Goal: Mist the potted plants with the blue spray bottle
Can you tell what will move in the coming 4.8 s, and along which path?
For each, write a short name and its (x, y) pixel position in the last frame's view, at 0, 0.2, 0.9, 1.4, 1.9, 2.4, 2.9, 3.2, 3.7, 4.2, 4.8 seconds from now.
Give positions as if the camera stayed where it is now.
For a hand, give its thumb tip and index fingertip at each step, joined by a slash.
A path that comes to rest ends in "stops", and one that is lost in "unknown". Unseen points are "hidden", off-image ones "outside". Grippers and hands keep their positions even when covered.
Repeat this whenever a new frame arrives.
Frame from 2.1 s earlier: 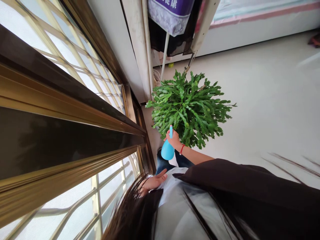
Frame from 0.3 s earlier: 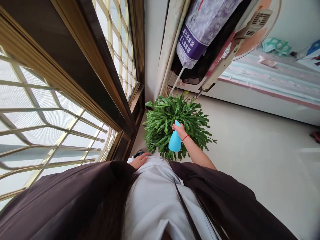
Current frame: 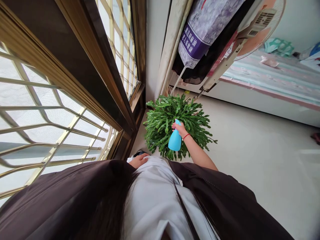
blue spray bottle: (175, 138) (176, 139) (176, 148) (175, 155) (175, 157) (176, 159) (177, 160) (177, 160) (175, 159) (176, 155) (178, 152)
right hand: (173, 125)/(173, 124) (175, 126)/(175, 126) (178, 135)/(178, 134) (175, 142)/(175, 141) (175, 144)/(175, 144) stops

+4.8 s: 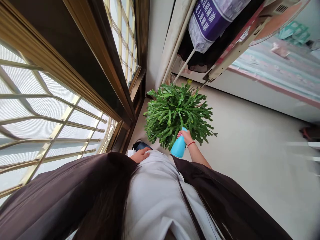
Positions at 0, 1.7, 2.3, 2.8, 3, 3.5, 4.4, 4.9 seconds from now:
blue spray bottle: (179, 145) hidden (181, 152) (189, 145) (191, 144) (191, 141) (186, 126) (182, 126)

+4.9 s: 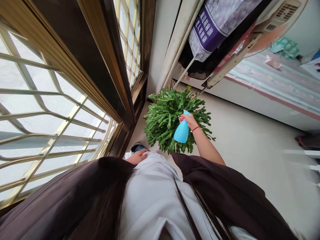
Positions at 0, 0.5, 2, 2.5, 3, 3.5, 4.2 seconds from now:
blue spray bottle: (182, 129) (178, 132) (168, 142) (173, 151) (176, 152) (180, 157) (193, 162)
left hand: (148, 155)/(149, 153) (147, 155)/(148, 154) (147, 156)/(147, 154) (148, 156)/(148, 154) (149, 156)/(150, 155) (155, 160)/(154, 158) (168, 171)/(167, 167)
right hand: (180, 116)/(181, 114) (176, 118)/(177, 117) (165, 128)/(166, 128) (169, 138)/(169, 137) (174, 140)/(174, 140) (178, 144)/(177, 143) (190, 149)/(189, 148)

